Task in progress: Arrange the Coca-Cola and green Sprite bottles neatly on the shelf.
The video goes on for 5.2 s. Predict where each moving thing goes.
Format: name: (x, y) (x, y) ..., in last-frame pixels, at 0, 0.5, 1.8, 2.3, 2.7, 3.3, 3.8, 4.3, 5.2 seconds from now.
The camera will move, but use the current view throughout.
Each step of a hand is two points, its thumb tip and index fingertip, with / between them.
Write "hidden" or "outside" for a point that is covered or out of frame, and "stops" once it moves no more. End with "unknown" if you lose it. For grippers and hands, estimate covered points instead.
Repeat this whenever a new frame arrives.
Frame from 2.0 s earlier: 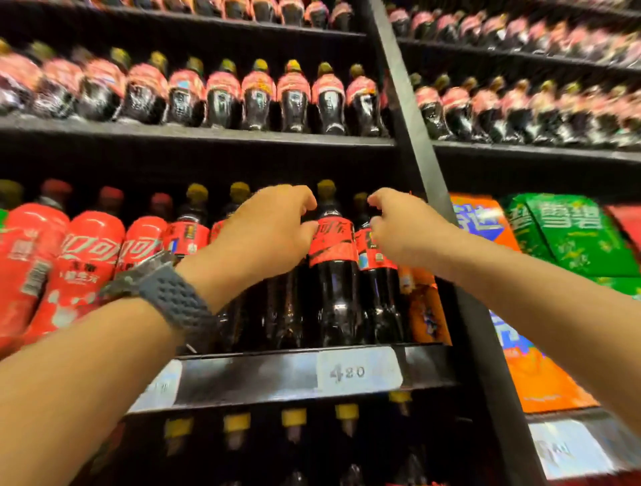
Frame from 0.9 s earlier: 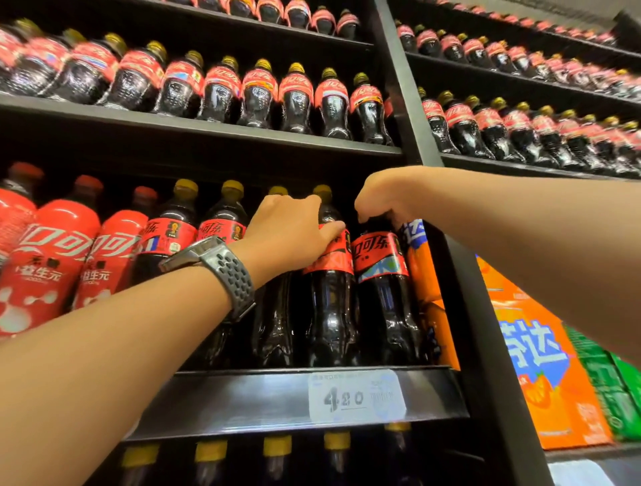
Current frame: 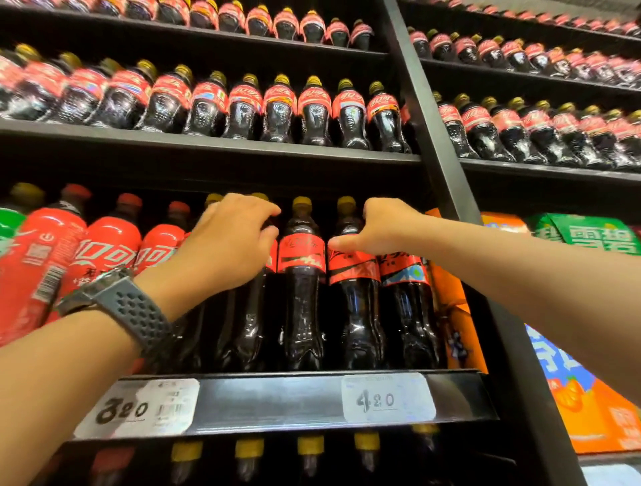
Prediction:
dark Coca-Cola bottle with yellow cap: (190, 306) (195, 285) (208, 283) (206, 285) (201, 286) (188, 283) (176, 296) stops
red Coca-Cola bottle with red cap: (40, 271) (40, 271) (40, 271) (40, 271) (39, 289) (44, 288) (51, 281) (41, 282) (12, 288)
left hand: (277, 226)/(279, 203) (225, 231)/(233, 201) (192, 222)/(200, 217) (119, 231)/(117, 207) (117, 235)/(119, 206) (117, 249)/(126, 199) (12, 186)/(39, 175) outside outside
right hand: (327, 240)/(365, 227) (278, 231)/(311, 212) (212, 235)/(223, 211) (137, 216)/(178, 202) (121, 241)/(172, 224) (111, 247)/(175, 220) (101, 191)/(150, 181) (9, 233)/(78, 195) (39, 231)/(95, 202)

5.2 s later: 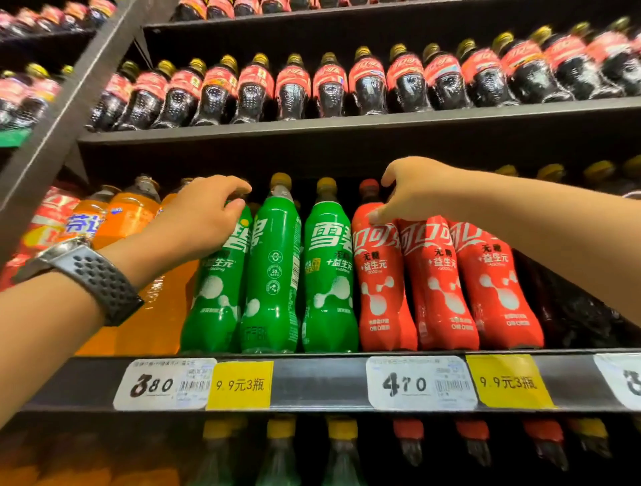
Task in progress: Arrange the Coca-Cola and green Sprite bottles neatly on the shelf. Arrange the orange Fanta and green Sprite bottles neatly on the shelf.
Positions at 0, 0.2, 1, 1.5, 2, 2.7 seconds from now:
red Coca-Cola bottle with red cap: (381, 271) (368, 291) stops
orange Fanta bottle: (120, 235) (120, 235) (120, 235) (120, 235) (110, 272) (119, 272)
orange Fanta bottle: (165, 286) (165, 286) (165, 286) (165, 286) (165, 271) (171, 271)
left hand: (241, 198)/(250, 184) (230, 202)/(238, 186) (228, 202)/(230, 187) (120, 191)/(116, 168) (136, 194)/(122, 197) (145, 194)/(140, 188)
right hand: (366, 218)/(388, 188) (335, 189)/(352, 179) (257, 217)/(300, 201) (217, 190)/(246, 173) (148, 208)/(200, 192) (165, 203)/(205, 200)

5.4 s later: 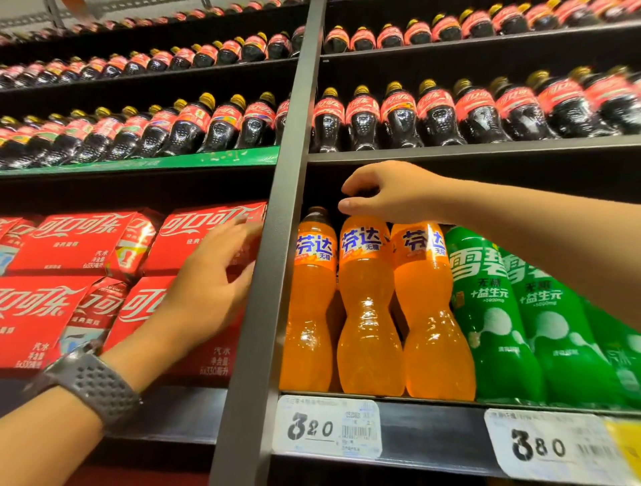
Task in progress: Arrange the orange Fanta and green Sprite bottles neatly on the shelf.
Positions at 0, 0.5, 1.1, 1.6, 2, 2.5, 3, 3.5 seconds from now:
red Coca-Cola bottle with red cap: outside outside outside outside outside outside (639, 311) outside
left hand: (262, 258)/(269, 218) (399, 281)/(368, 247) (410, 333)/(355, 306) outside/(558, 284) outside/(560, 306) outside outside outside
right hand: (337, 203)/(341, 185) (495, 221)/(494, 200) (396, 237)/(391, 200) outside/(633, 243) outside outside (586, 246)/(578, 228) (572, 248)/(611, 241)

